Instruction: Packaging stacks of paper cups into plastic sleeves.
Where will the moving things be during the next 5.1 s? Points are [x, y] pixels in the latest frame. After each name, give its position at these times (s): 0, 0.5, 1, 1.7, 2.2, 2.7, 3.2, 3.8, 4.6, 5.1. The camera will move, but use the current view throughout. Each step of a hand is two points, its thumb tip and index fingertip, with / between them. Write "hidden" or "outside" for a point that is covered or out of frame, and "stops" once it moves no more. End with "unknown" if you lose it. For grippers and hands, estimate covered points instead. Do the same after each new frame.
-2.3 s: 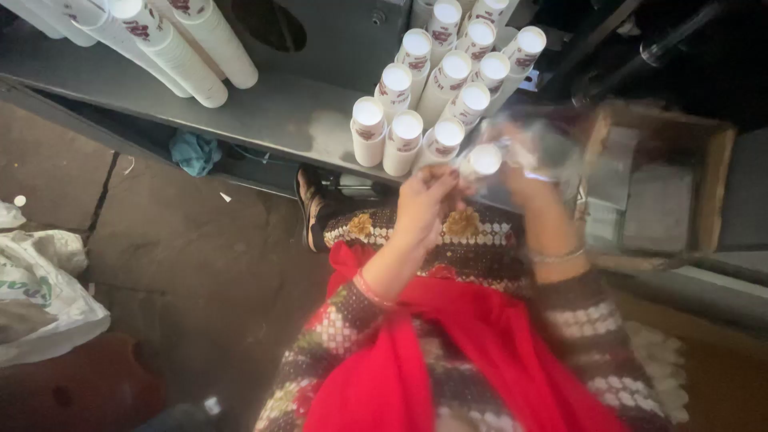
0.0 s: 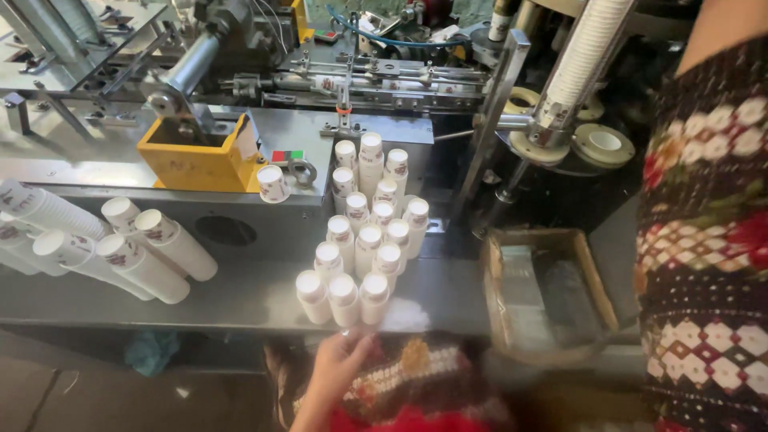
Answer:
stack of white printed paper cups: hidden [576, 129] [408, 364] [419, 324] [417, 325] [450, 295] [430, 345] [369, 334] [362, 322] [362, 322]
stack of white printed paper cups: hidden hidden hidden hidden hidden [383, 335] [397, 306] [393, 291] stops
stack of white printed paper cups: hidden hidden hidden hidden hidden hidden hidden hidden [249, 366] [373, 326]
left hand: [370, 340]/[375, 341] [371, 324]/[378, 322] [329, 358]/[330, 350] [374, 373]/[367, 367] [368, 371]/[371, 379] [368, 363]/[362, 376] [379, 341]/[371, 344] [163, 360]/[161, 359] [258, 398]/[233, 388] [337, 384]/[323, 372]
right hand: [576, 19]/[579, 6] [469, 292]/[463, 243] [442, 364]/[438, 343] [381, 370]/[379, 329] [380, 368]/[380, 328] [389, 342]/[396, 310] [401, 378]/[414, 346] [347, 372]/[360, 342] [356, 374]/[355, 366] [352, 368]/[351, 342]

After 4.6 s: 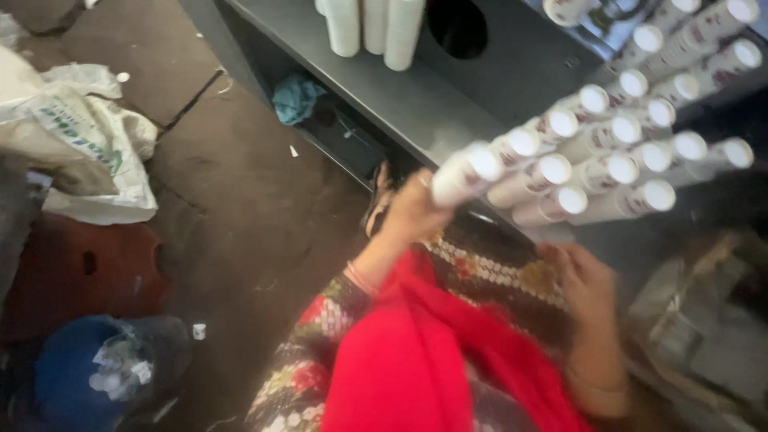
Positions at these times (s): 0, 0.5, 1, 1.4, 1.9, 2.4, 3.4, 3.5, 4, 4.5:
stack of white printed paper cups: [466, 174] [677, 235] [637, 190] [638, 189] [724, 202] [635, 186] [597, 234] [598, 230] [611, 223] [611, 223]
left hand: [455, 206]/[436, 182] [566, 255]/[563, 236] [548, 214]/[539, 215] [562, 218]/[549, 229] [548, 219]/[535, 234] [560, 216]/[537, 231] [553, 234]/[533, 248] [556, 234]/[538, 246] [561, 242]/[546, 252] [587, 270]/[575, 271]
right hand: [551, 252]/[550, 244] [586, 252]/[605, 228] [580, 218]/[599, 178] [577, 218]/[592, 178] [626, 212]/[647, 172] [578, 218]/[599, 175] [560, 254]/[578, 223] [561, 253]/[577, 223] [710, 280]/[705, 267] [741, 294]/[737, 286]

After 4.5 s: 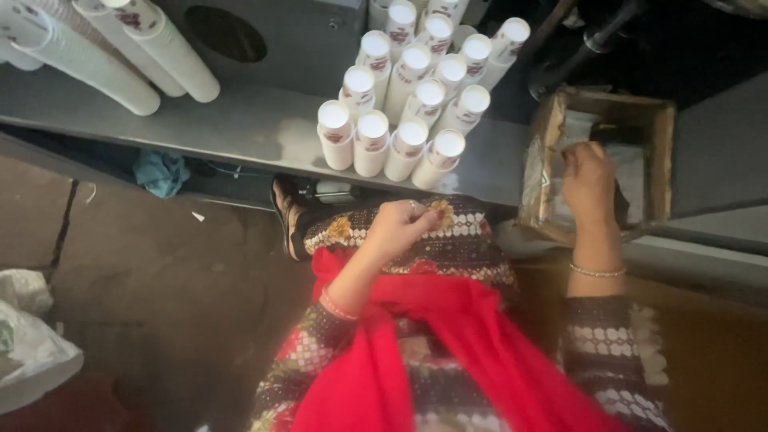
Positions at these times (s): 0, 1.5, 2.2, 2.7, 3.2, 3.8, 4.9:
stack of white printed paper cups: [438, 158] [438, 158] [438, 158] [436, 189] [451, 289] [533, 249] hidden
clear plastic sleeve: hidden [461, 229] [473, 241] [474, 170] [448, 270] [536, 247] hidden
left hand: [438, 215]/[434, 219] [449, 215]/[461, 195] [456, 243]/[452, 240] [406, 195]/[407, 192] [439, 191]/[442, 182] [476, 232]/[476, 224] [483, 192]/[481, 189]
right hand: [569, 162]/[564, 157] [465, 222]/[464, 221] [457, 205]/[458, 209] [439, 180]/[438, 166] [448, 223]/[447, 217] [548, 261]/[555, 252] [585, 186]/[580, 178]

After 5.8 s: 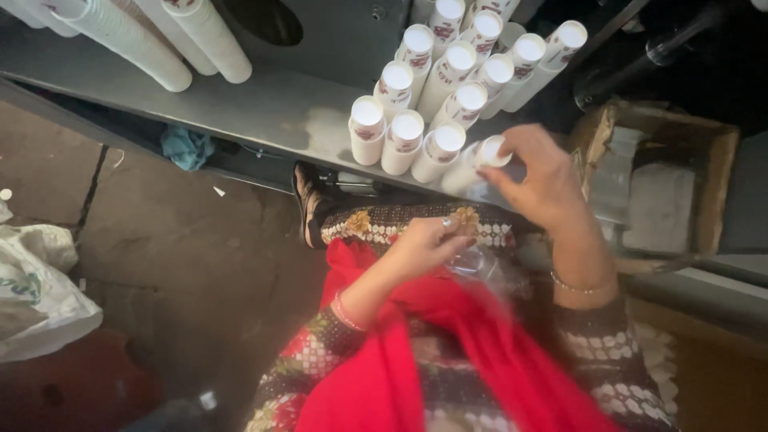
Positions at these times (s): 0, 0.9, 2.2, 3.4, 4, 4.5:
stack of white printed paper cups: [476, 164] [465, 171] [465, 286] hidden hidden hidden
clear plastic sleeve: [482, 266] [512, 287] [466, 270] hidden hidden hidden
clear plastic sleeve: hidden hidden hidden hidden [578, 220] [516, 259]
left hand: [469, 242]/[469, 232] [463, 234]/[474, 237] [462, 192]/[466, 185] [486, 226]/[484, 225] [525, 212]/[521, 205] [439, 187]/[446, 181]
right hand: [485, 170]/[505, 147] [483, 242]/[480, 248] [475, 220]/[474, 214] [603, 182]/[597, 168] [599, 233]/[590, 223] [524, 259]/[519, 240]

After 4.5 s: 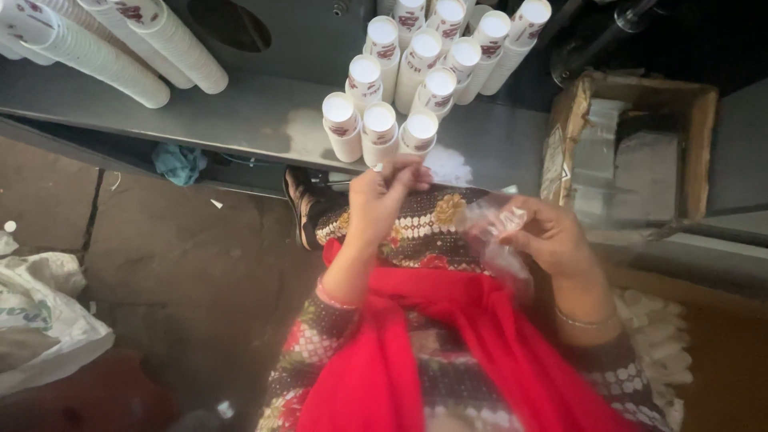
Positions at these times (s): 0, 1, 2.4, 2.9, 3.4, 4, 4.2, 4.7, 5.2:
stack of white printed paper cups: [434, 94] [434, 94] [434, 94] [434, 94] [461, 192] [476, 267] [480, 279] hidden hidden
clear plastic sleeve: [499, 238] [463, 237] [471, 252] [485, 219] [480, 198] [482, 252] [481, 272] hidden hidden
clear plastic sleeve: hidden hidden hidden hidden hidden hidden hidden [548, 292] [503, 249]
left hand: [417, 170]/[424, 164] [445, 212]/[438, 213] [439, 222]/[446, 224] [458, 215]/[466, 208] [420, 184]/[421, 180] [481, 244]/[490, 211] [491, 259]/[488, 236] [512, 237]/[553, 227] [485, 183]/[503, 168]
right hand: [507, 237]/[501, 218] [464, 188]/[472, 181] [481, 217]/[480, 230] [488, 171]/[488, 169] [452, 157]/[450, 152] [511, 195]/[512, 187] [498, 248]/[499, 231] [629, 202]/[631, 203] [574, 144]/[569, 136]

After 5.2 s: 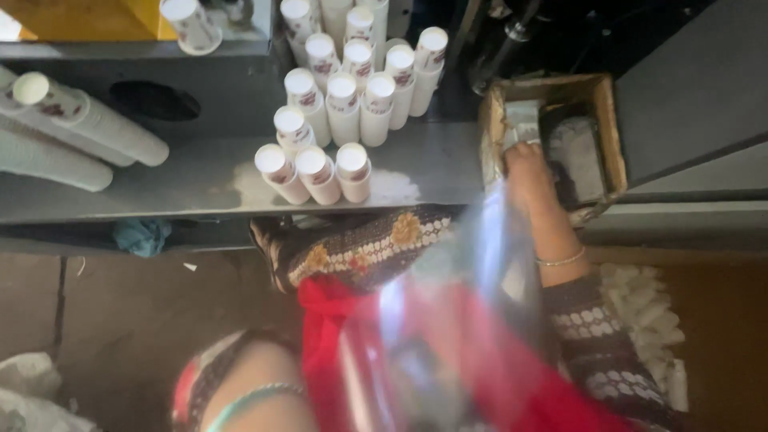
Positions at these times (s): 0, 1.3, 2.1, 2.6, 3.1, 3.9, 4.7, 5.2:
stack of white printed paper cups: [376, 108] [376, 108] [394, 214] [392, 223] [392, 223] [392, 223] [401, 207] [416, 284]
clear plastic sleeve: [444, 324] [434, 286] [416, 348] [412, 308] [484, 245] [426, 322] [481, 166] [418, 294]
left hand: [414, 264]/[429, 243] [405, 236]/[397, 247] [420, 301]/[416, 296] [422, 295]/[420, 278] [367, 256]/[369, 252] [401, 294]/[406, 281] [381, 222]/[385, 220] [386, 238]/[388, 232]
right hand: [515, 166]/[510, 159] [436, 255]/[430, 248] [400, 226]/[404, 200] [423, 260]/[418, 258] [524, 246]/[513, 239] [435, 284]/[430, 296] [415, 183]/[408, 176] [410, 231]/[407, 228]

